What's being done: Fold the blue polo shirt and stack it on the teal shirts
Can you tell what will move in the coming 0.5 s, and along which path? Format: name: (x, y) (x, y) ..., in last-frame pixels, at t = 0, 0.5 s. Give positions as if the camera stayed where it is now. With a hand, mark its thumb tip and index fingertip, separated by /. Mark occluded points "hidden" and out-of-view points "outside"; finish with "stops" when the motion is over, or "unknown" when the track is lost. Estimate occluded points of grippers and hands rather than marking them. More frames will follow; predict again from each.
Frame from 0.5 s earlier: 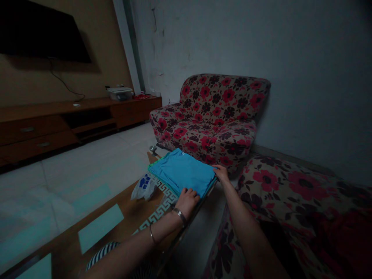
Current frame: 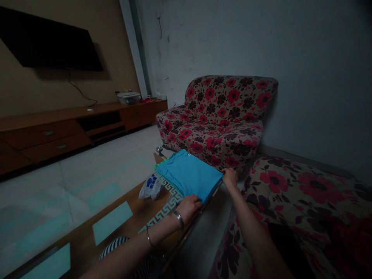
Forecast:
left hand: (202, 212)/(201, 211) (161, 168)/(161, 168)
right hand: (226, 174)/(222, 171) (194, 207)/(191, 200)

